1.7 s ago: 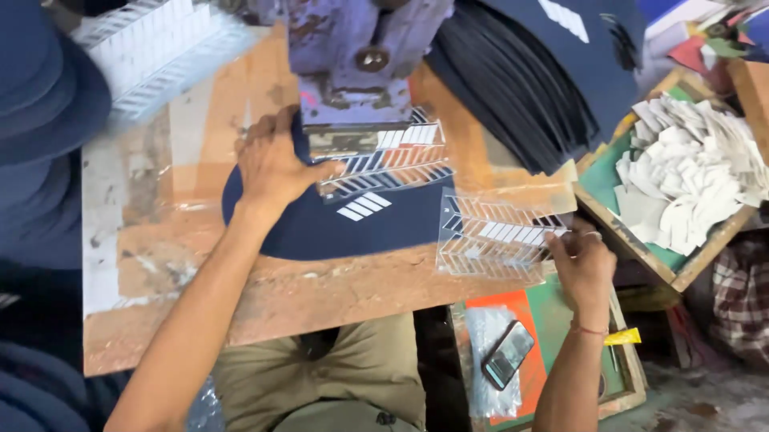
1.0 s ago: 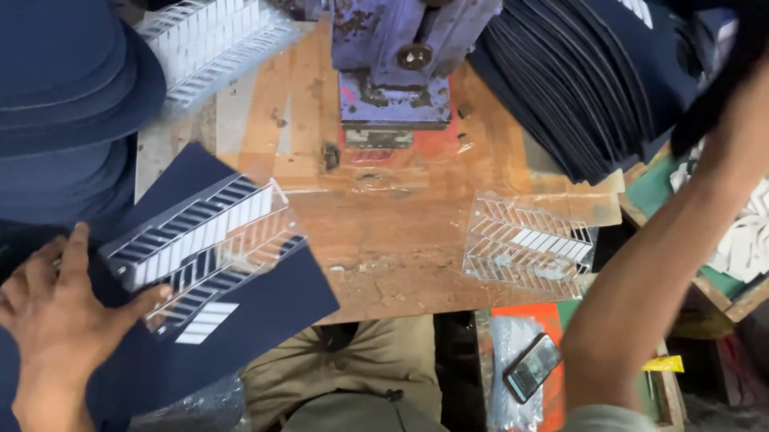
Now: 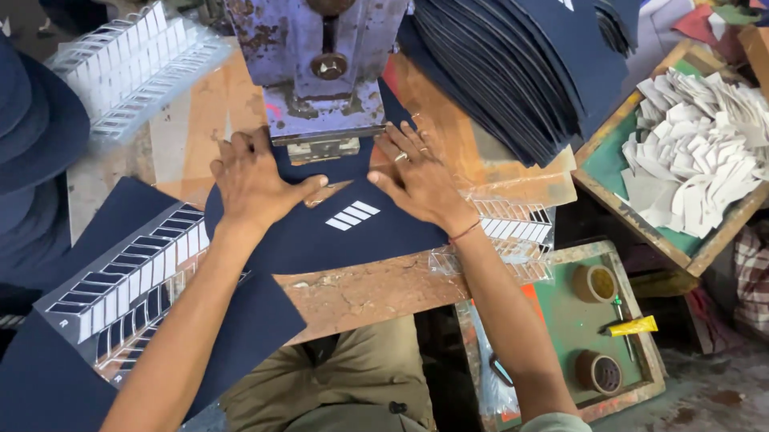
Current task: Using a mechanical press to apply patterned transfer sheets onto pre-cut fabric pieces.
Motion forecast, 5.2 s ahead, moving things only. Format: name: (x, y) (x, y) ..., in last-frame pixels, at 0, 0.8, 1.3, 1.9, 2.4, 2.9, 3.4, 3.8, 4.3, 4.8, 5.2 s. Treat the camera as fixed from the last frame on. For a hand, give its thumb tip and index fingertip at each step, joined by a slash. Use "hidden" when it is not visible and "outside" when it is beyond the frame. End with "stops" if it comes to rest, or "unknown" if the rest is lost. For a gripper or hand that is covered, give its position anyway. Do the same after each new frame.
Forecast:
navy fabric shoe upper: (132, 330) (132, 330) (132, 330) (132, 330) (132, 330) (132, 330) (132, 330) (132, 330) (141, 344) (254, 367) (271, 315)
navy fabric shoe upper: (330, 210) (312, 218) (317, 226) (310, 226) (308, 225) stops
clear transfer sheet with white chevrons: (130, 288) (130, 288) (130, 288) (130, 288) (130, 288) (130, 288) (130, 288) (130, 288) (154, 315) (267, 367) (284, 317)
clear transfer sheet with white chevrons: (505, 240) (462, 271) (309, 193) (301, 191) (301, 190) (301, 177) (303, 194) stops
left hand: (320, 184)/(263, 130) (298, 236)/(282, 191) (305, 248)/(246, 180) (291, 240)/(261, 195) (290, 240)/(260, 197) (288, 267)/(258, 214) outside/(222, 427) outside (136, 324)/(40, 281) (193, 400)/(181, 340) (257, 235)/(258, 257)
right hand: (371, 180)/(378, 140) (499, 258)/(508, 230) (374, 159)/(382, 154) (364, 154)/(370, 147) (363, 154)/(370, 136) (372, 153)/(379, 126) (441, 237)/(443, 227) (428, 236)/(431, 233) (452, 255)/(454, 247) (336, 349)/(368, 242) (327, 375)/(315, 368)

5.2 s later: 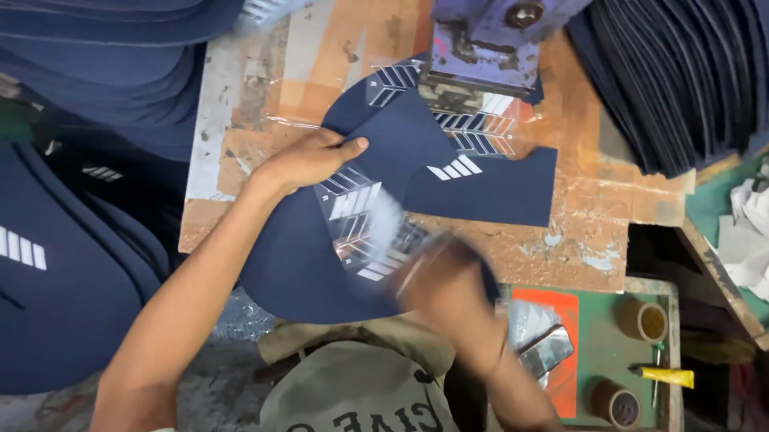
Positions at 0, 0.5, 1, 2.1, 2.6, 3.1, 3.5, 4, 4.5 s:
navy fabric shoe upper: (348, 228) (354, 223) (39, 264) stops
navy fabric shoe upper: (451, 150) (451, 150) (451, 150) (280, 208) (270, 202) stops
navy fabric shoe upper: hidden hidden hidden outside (495, 153) (450, 149) (457, 142) (456, 146) (450, 141)
clear transfer sheet with white chevrons: (373, 228) (555, 193) (556, 181) (646, 235) (646, 235) (646, 235) (646, 235) (681, 234) (430, 151)
clear transfer sheet with white chevrons: (445, 110) (445, 110) (445, 110) (270, 194) (222, 188) stops
left hand: (366, 142)/(355, 167) (325, 219)/(327, 175) outside (257, 198)/(206, 151) (357, 97)/(377, 83) (431, 130)/(394, 57) (442, 121)/(403, 54) (419, 158)/(408, 104) (413, 157)/(411, 94)
right hand: (402, 293)/(392, 284) (604, 219)/(610, 222) (588, 212)/(592, 203) (763, 27)/outside (572, 249)/(564, 232) (491, 153)/(513, 102) (506, 136)/(531, 96) (727, 262)/(736, 267) (500, 139)/(500, 123)

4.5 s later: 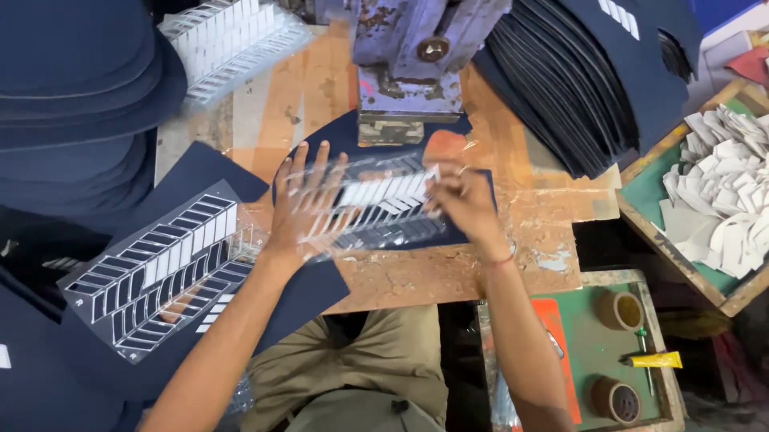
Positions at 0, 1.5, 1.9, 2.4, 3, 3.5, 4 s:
navy fabric shoe upper: (186, 288) (186, 288) (224, 313) (338, 266) (181, 334) (34, 343) (34, 343)
clear transfer sheet with white chevrons: (367, 202) (376, 158) (376, 158) (376, 158) (376, 158) (376, 158) (389, 157)
clear transfer sheet with white chevrons: (156, 270) (156, 270) (216, 323) (310, 270) (471, 207) (488, 214) (554, 229)
left hand: (355, 207)/(342, 154) (286, 216)/(253, 160) (177, 332)/(152, 313) (321, 201)/(320, 214) (161, 336)/(110, 300) (67, 274)/outside (378, 156)/(344, 107)
right hand: (429, 181)/(427, 166) (471, 162)/(478, 140) (442, 285)/(458, 236) (362, 278)/(361, 263) (528, 211)/(531, 210) (541, 233)/(537, 240) (606, 214)/(641, 195)

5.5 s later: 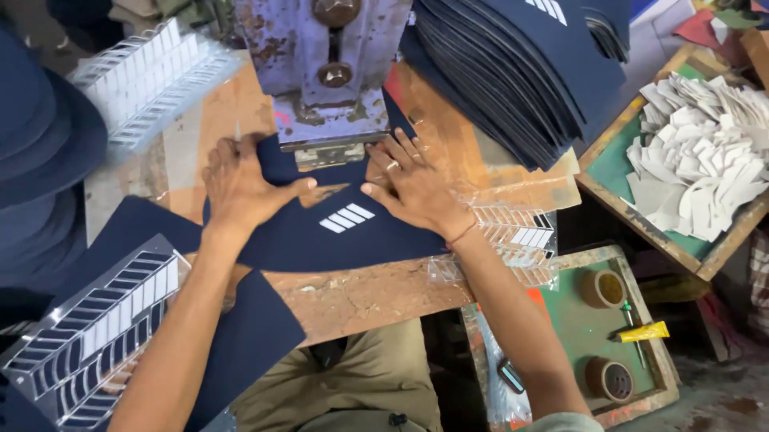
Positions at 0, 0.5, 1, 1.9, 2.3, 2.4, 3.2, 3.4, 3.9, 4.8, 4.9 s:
navy fabric shoe upper: (126, 336) (126, 336) (126, 336) (126, 336) (126, 336) (126, 336) (118, 400) (246, 382) (291, 319) outside outside
navy fabric shoe upper: (324, 210) (341, 217) (318, 222) (312, 234) (311, 231) (312, 230) (318, 237) stops
clear transfer sheet with white chevrons: (96, 330) (96, 330) (96, 330) (96, 330) (96, 330) (96, 330) (107, 390) (253, 375) outside (445, 236) (451, 233)
clear transfer sheet with white chevrons: (499, 246) (501, 252) (289, 302) (273, 200) (270, 197) (270, 198) (255, 216) stops
left hand: (313, 185)/(258, 138) (326, 231)/(297, 185) (320, 257)/(300, 213) (312, 259)/(285, 209) (309, 260)/(283, 211) (308, 260)/(284, 211) (86, 401)/(43, 377) (227, 366)/(221, 314) (273, 233)/(275, 249) (27, 328)/outside (160, 269)/(41, 235)
right hand: (368, 189)/(374, 147) (550, 253)/(562, 245) (393, 229)/(393, 210) (362, 180)/(365, 160) (359, 178)/(362, 157) (359, 178)/(362, 158) (388, 300)/(395, 263) (317, 336)/(347, 249) outside (509, 230)/(522, 230) (510, 232)/(519, 237)

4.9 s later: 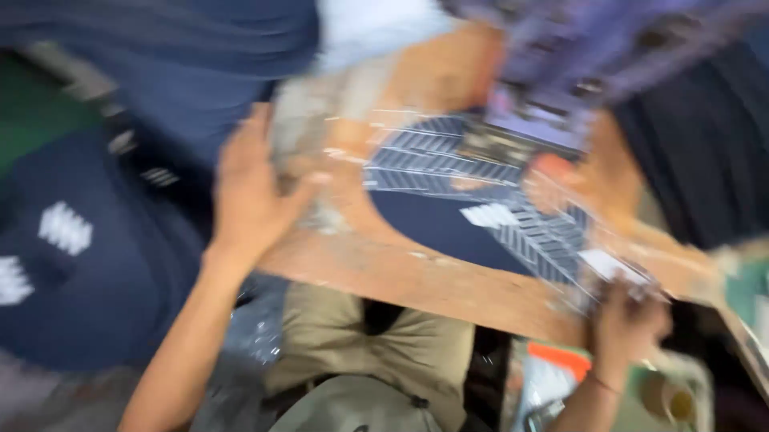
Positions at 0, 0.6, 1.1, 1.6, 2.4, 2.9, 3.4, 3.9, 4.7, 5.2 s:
navy fabric shoe upper: (475, 198) (471, 196) (315, 224) (304, 223) stops
navy fabric shoe upper: outside outside outside outside (454, 185) (463, 199) (472, 198) (476, 200) (468, 197) (472, 203)
clear transfer sheet with white chevrons: (577, 252) (670, 275) (670, 275) (670, 275) (670, 275) (617, 284) (716, 281) (455, 167) (446, 157) (445, 164)
clear transfer sheet with white chevrons: (442, 156) (440, 162) (286, 216) (268, 224) stops
left hand: (316, 178)/(250, 113) (456, 166)/(427, 105) (314, 216)/(283, 156) (552, 317)/(570, 261) (450, 165)/(426, 94) (446, 191)/(433, 136) (443, 217)/(447, 169) (452, 227)/(455, 181) (444, 219)/(435, 164) (443, 227)/(439, 169)
right hand: (621, 278)/(627, 287) outside outside outside (505, 185)/(532, 145) (608, 267)/(645, 249) (645, 306)/(669, 270) (503, 165)/(515, 154) (503, 170)/(508, 157) (504, 176)/(509, 164)

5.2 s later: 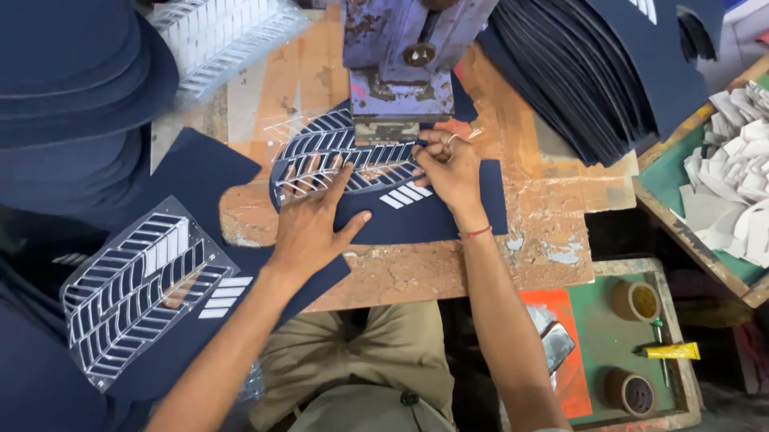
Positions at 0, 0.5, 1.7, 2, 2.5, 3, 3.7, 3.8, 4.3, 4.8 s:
navy fabric shoe upper: (186, 276) (190, 294) (302, 259) (21, 373) (119, 278) stops
navy fabric shoe upper: (384, 186) (391, 177) (391, 177) (391, 177) (391, 177) (397, 167) (217, 259) stops
navy fabric shoe upper: (661, 36) (661, 36) (661, 36) (661, 36) (661, 36) (661, 36) (714, 105) (448, 150) (395, 172) (392, 182)
clear transfer sheet with white chevrons: (346, 156) (340, 148) (340, 148) (340, 148) (340, 148) (365, 147) (157, 267) stops
clear transfer sheet with white chevrons: (147, 290) (147, 316) hidden hidden hidden hidden hidden hidden hidden hidden
left hand: (365, 216)/(345, 161) (146, 289)/(118, 232) (304, 241)/(298, 190) (114, 333)/(62, 307) outside (391, 136)/(353, 72) (267, 205)/(253, 149) (293, 160)/(309, 135) (383, 159)/(339, 92) (362, 128)/(321, 73)
right hand: (416, 149)/(420, 135) (451, 249)/(451, 236) (346, 357)/(336, 340) (504, 222)/(505, 217) (492, 220)/(492, 218) (612, 148)/(662, 118) (665, 170)/(665, 135) (507, 256)/(493, 222) (440, 170)/(451, 125) (458, 175)/(467, 140)

